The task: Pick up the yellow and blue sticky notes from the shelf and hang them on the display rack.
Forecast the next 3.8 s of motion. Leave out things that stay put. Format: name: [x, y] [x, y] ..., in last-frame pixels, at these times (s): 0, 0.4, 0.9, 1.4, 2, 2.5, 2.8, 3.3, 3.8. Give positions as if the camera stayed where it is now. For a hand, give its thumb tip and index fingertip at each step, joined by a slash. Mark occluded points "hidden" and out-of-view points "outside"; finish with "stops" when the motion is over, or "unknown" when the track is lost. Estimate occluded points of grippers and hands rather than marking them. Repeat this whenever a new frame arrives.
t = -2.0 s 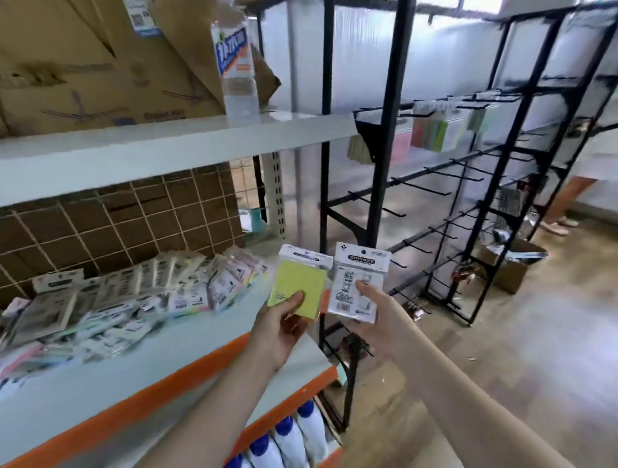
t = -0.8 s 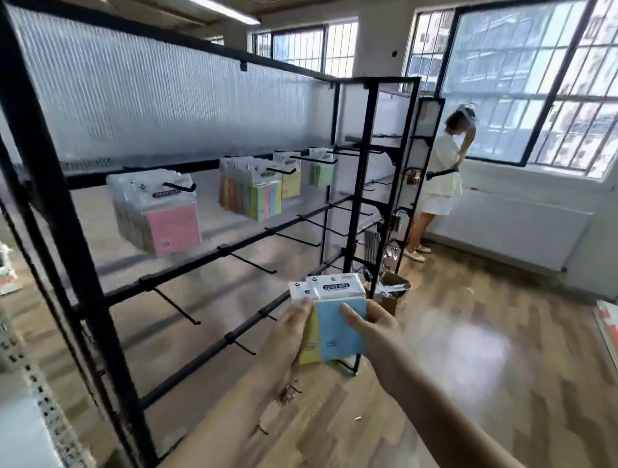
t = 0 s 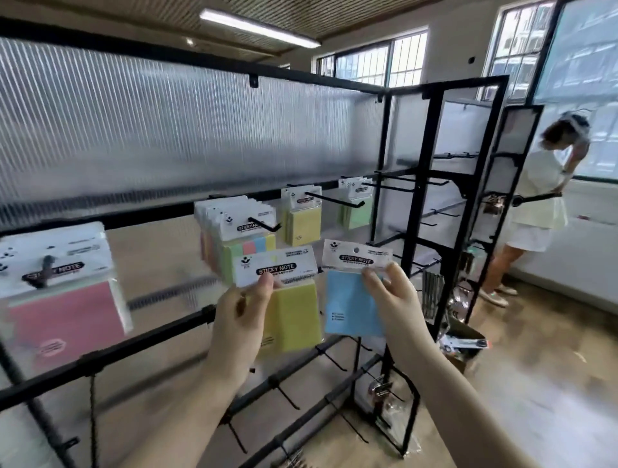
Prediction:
yellow sticky note pack: [283, 301] [347, 253] [359, 239] [354, 242] [313, 216] [306, 218] stops
blue sticky note pack: [354, 290] [395, 254] [385, 244] [378, 244] [340, 241] [352, 260] [400, 239] [450, 203] [446, 198]
left hand: [270, 278]/[285, 288] [345, 222]/[353, 240] [375, 212]/[378, 213] [355, 211]/[366, 213] [308, 212]/[291, 216] [316, 240]/[325, 249] [401, 221]/[402, 234] [449, 186]/[451, 192] [444, 183]/[447, 193]
right hand: [363, 270]/[364, 277] [400, 233]/[402, 241] [378, 206]/[375, 204] [368, 208]/[371, 206] [336, 210]/[345, 198] [351, 229]/[352, 227] [403, 219]/[409, 212] [450, 183]/[463, 190] [447, 179]/[450, 185]

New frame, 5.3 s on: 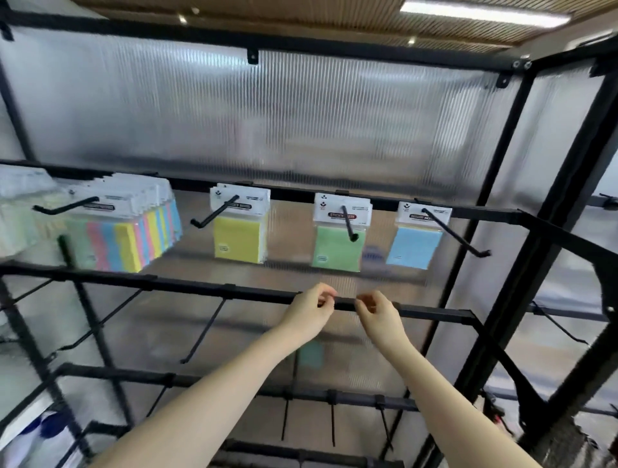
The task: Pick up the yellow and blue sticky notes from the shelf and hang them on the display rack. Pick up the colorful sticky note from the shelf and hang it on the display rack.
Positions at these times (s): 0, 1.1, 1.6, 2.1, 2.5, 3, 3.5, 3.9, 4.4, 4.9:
left hand: [331, 296]/[337, 294] outside outside outside outside outside outside outside outside outside
right hand: [356, 300]/[356, 297] outside outside outside outside outside outside outside outside outside

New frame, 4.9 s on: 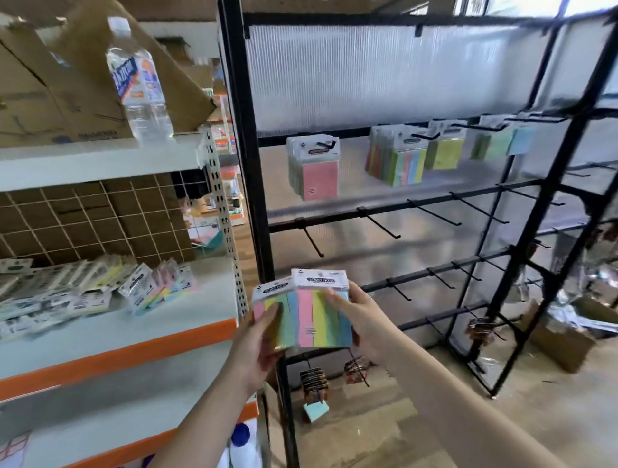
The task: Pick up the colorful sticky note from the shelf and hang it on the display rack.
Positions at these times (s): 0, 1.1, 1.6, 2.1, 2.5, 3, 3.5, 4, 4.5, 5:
multicolor striped sticky note pack: [275, 315] [394, 166] [405, 164] [394, 163] [390, 161] [409, 141] [450, 154] [442, 157] [415, 161] [415, 160]
multicolor striped sticky note pack: [323, 309] [436, 159] [441, 156] [418, 154] [415, 153] [430, 129] [430, 129] [430, 129] hidden hidden
left hand: [279, 307]/[280, 303] [397, 163]/[398, 160] [411, 158]/[406, 160] [400, 158]/[392, 159] [391, 159]/[385, 155] [407, 144]/[403, 146] [451, 147]/[442, 151] [430, 135]/[426, 144] [398, 156]/[390, 163] [381, 197]/[382, 200]
right hand: [324, 288]/[322, 284] [438, 140]/[437, 154] [444, 134]/[438, 149] [422, 144]/[429, 141] [415, 139]/[417, 144] [457, 122]/[449, 126] [445, 132]/[439, 147] [436, 137]/[438, 150] [421, 163]/[421, 169] [426, 183]/[420, 189]

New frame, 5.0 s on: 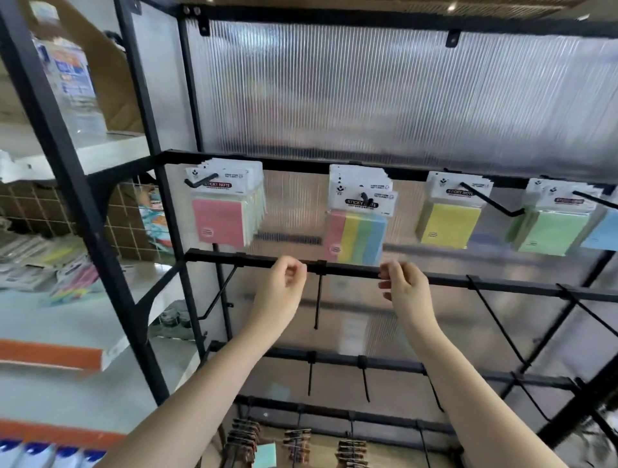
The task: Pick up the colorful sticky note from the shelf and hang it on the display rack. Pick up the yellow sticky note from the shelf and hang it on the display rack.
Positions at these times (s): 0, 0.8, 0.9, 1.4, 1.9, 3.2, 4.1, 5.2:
yellow sticky note pack: hidden hidden hidden hidden hidden [16, 254] outside outside
left hand: [303, 266]/[305, 270] [31, 373]/[43, 371] outside outside outside outside outside outside
right hand: [392, 261]/[381, 268] [112, 340]/[108, 354] [54, 358]/[62, 372] outside outside [8, 267]/[21, 244] outside/[4, 267] outside

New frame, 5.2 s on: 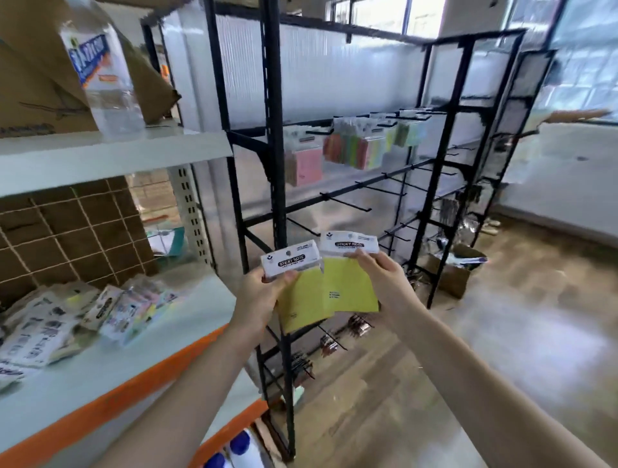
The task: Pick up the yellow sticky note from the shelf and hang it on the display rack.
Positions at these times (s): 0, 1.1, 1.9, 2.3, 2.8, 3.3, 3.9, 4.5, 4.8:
yellow sticky note pack: [297, 288] [396, 172] [451, 125] [453, 117] [430, 121] [405, 123] [452, 98] [452, 98] hidden
yellow sticky note pack: [349, 273] [416, 184] [453, 147] [453, 133] [435, 134] [409, 143] [450, 124] [441, 124] [418, 127]
left hand: [295, 269]/[289, 264] [392, 167]/[395, 172] [432, 129]/[437, 137] [432, 115]/[433, 122] [410, 119]/[399, 125] [382, 127]/[375, 130] [436, 125]/[430, 131] [425, 115]/[420, 117] [411, 123]/[385, 128]
right hand: [355, 247]/[347, 257] [415, 172]/[415, 179] [440, 138]/[439, 142] [433, 125]/[434, 130] [418, 124]/[416, 127] [394, 130]/[395, 130] [436, 124]/[435, 131] [422, 120]/[426, 124] [407, 129]/[410, 128]

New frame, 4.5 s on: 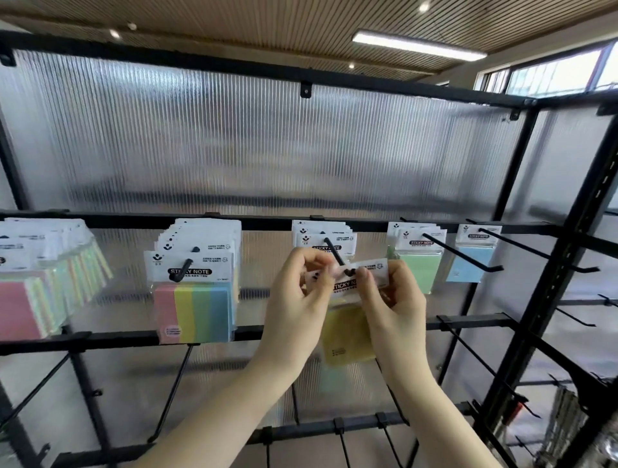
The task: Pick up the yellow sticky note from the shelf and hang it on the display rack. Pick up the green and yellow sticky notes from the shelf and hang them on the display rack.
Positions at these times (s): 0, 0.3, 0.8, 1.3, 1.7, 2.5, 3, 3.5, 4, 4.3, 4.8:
yellow sticky note pack: [348, 314] [328, 287] [326, 270] [325, 274] [325, 274] hidden hidden hidden hidden hidden hidden
left hand: [340, 265]/[338, 264] [316, 270]/[297, 257] [308, 259]/[296, 269] [282, 351]/[284, 351] [173, 414]/[184, 409] outside outside outside outside outside outside
right hand: [358, 269]/[364, 283] [352, 272]/[360, 270] [343, 275]/[356, 274] [334, 337]/[328, 340] [221, 369]/[218, 371] outside outside outside outside outside outside

